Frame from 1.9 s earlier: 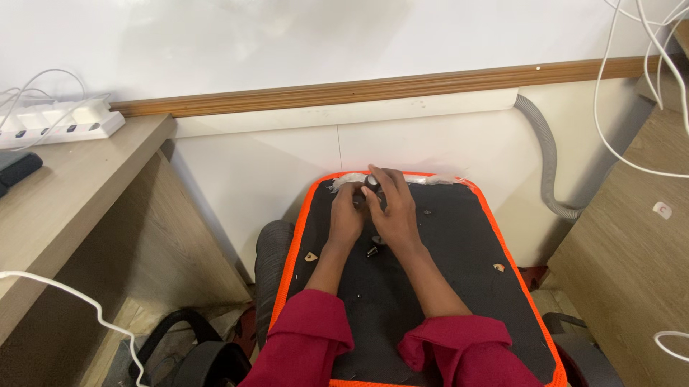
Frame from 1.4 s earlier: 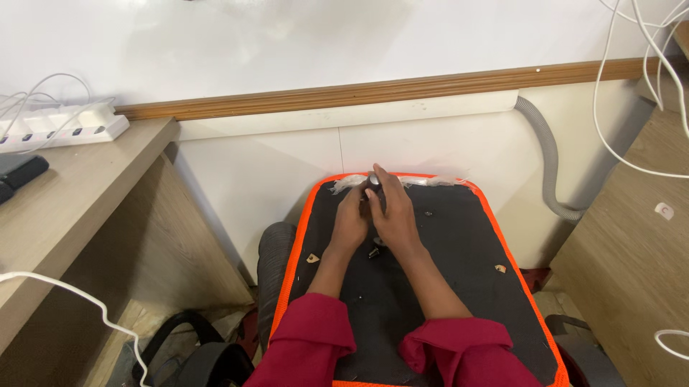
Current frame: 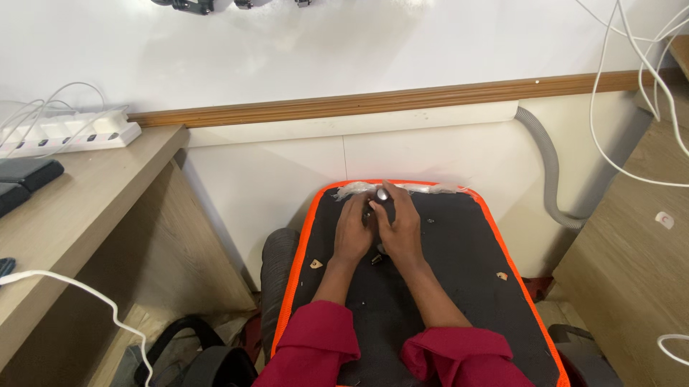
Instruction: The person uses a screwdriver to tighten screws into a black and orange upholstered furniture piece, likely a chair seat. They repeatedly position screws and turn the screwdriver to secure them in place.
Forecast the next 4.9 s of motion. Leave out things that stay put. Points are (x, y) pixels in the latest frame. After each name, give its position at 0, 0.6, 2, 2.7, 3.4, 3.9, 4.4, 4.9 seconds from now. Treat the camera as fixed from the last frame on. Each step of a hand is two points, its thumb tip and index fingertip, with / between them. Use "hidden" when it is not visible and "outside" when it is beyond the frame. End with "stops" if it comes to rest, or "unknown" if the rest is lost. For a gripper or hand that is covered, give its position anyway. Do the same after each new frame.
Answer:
screwdriver with dark red and black handle: (378, 199) (426, 216) (406, 260) (407, 260) (408, 259) (393, 250) (398, 260) (398, 260)
left hand: (375, 210)/(370, 192) (370, 227)/(369, 209) (367, 217)/(367, 204) (367, 217)/(370, 215) (370, 214)/(361, 215) (371, 215)/(368, 208) (372, 214)/(372, 214) (376, 215)/(363, 215)
right hand: (374, 203)/(383, 184) (451, 194)/(464, 183) (396, 220)/(406, 213) (394, 222)/(403, 214) (395, 220)/(406, 213) (389, 219)/(398, 211) (381, 223)/(391, 213) (379, 229)/(391, 212)

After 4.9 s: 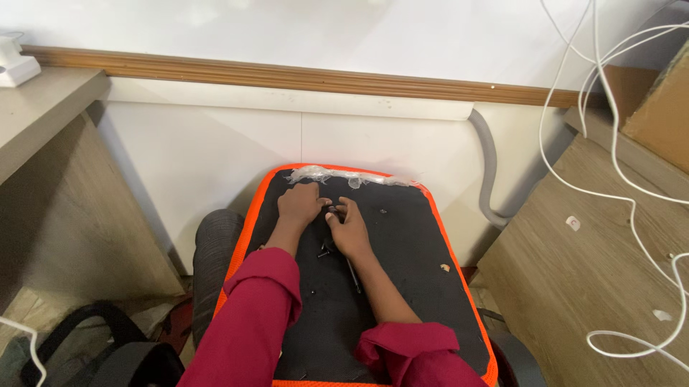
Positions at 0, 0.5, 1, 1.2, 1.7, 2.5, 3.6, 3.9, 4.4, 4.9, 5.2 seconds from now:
screwdriver with dark red and black handle: (347, 249) (336, 216) (335, 219) (335, 219) (333, 218) (336, 219) (343, 238) (371, 218) (362, 212) (348, 193) (347, 189)
left hand: (327, 202)/(314, 201) (328, 201)/(321, 195) (325, 206)/(323, 204) (329, 200)/(316, 198) (330, 203)/(329, 201) (327, 202)/(322, 200) (327, 204)/(319, 203) (324, 204)/(327, 197) (317, 203)/(321, 198) stops
right hand: (330, 216)/(343, 200) (329, 216)/(341, 198) (328, 220)/(336, 203) (328, 220)/(334, 203) (329, 220)/(336, 204) (328, 222)/(335, 205) (364, 202)/(351, 201) (404, 207)/(400, 199) (384, 197)/(399, 189) (361, 186)/(378, 168) (356, 187)/(372, 169)

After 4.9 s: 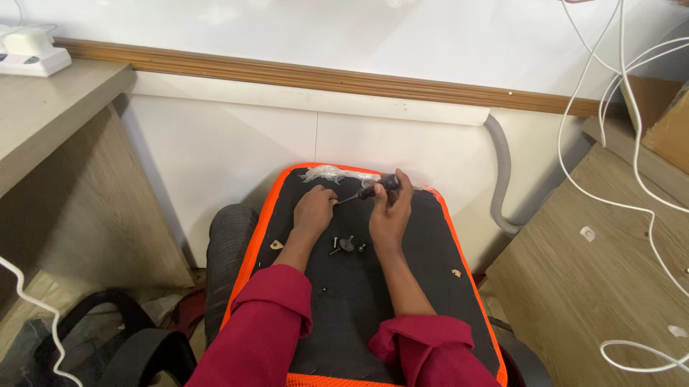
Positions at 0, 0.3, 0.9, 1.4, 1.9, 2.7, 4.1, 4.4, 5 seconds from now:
screwdriver with dark red and black handle: (366, 192) (365, 189) (365, 187) (354, 180) (340, 168) (351, 178) (356, 178) stops
left hand: (334, 200)/(335, 199) (335, 200)/(334, 199) (334, 197)/(338, 198) (336, 199)/(337, 196) (338, 215)/(333, 197) (339, 209)/(332, 195) stops
right hand: (379, 186)/(396, 169) (374, 186)/(391, 169) (375, 184)/(394, 164) (360, 173)/(372, 148) (333, 169)/(344, 148) (349, 175)/(363, 155) (358, 174)/(375, 156) (357, 175)/(372, 155) (361, 175)/(380, 154)

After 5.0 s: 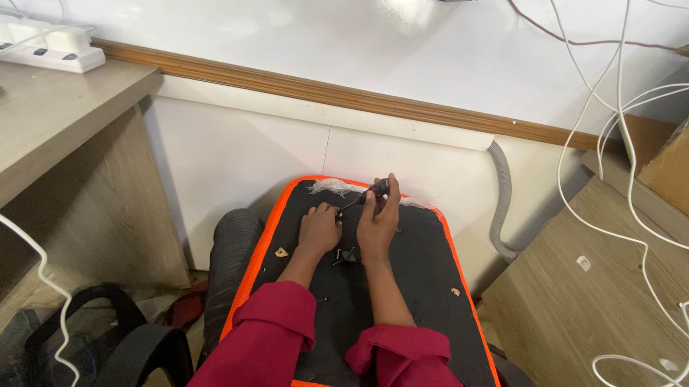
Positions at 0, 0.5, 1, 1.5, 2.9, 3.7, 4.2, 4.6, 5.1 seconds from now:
screwdriver with dark red and black handle: (366, 195) (365, 197) (368, 198) (367, 196) (353, 200) (401, 222) (399, 225) stops
left hand: (339, 224)/(337, 210) (339, 224)/(336, 210) (339, 224)/(336, 212) (340, 224)/(337, 208) (339, 223)/(336, 209) (353, 217)/(338, 213) (347, 220)/(351, 215) (346, 223)/(353, 218) (348, 218)/(345, 210)
right hand: (370, 193)/(390, 175) (366, 194)/(386, 175) (378, 194)/(399, 175) (375, 193)/(394, 175) (368, 200)/(375, 189) (432, 230)/(429, 228) stops

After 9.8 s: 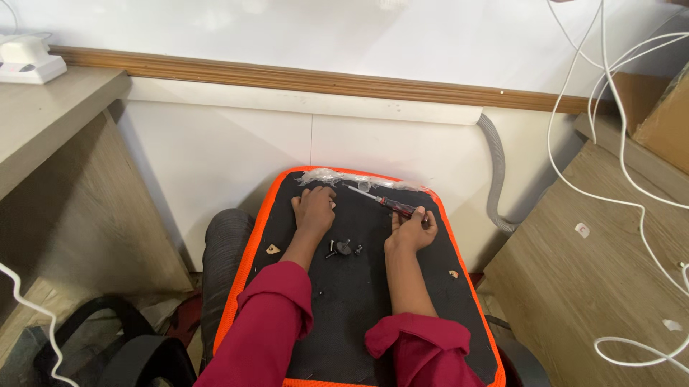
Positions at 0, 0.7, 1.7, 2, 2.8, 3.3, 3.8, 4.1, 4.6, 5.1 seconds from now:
screwdriver with dark red and black handle: (389, 202) (369, 194) (336, 161) (334, 157) (337, 158) (337, 166) (337, 171) stops
left hand: (329, 205)/(333, 198) (327, 201)/(330, 202) (330, 207)/(324, 199) (329, 209)/(324, 203) (326, 207)/(324, 199) (326, 206)/(325, 201) (327, 208)/(324, 201) (327, 209)/(325, 203) (325, 209)/(323, 210) (326, 209)/(323, 210)
right hand: (421, 210)/(426, 212) (391, 186)/(405, 180) (334, 154)/(343, 124) (331, 150)/(340, 121) (332, 157)/(343, 121) (335, 160)/(346, 130) (339, 164)/(355, 137) (341, 164)/(357, 138) stops

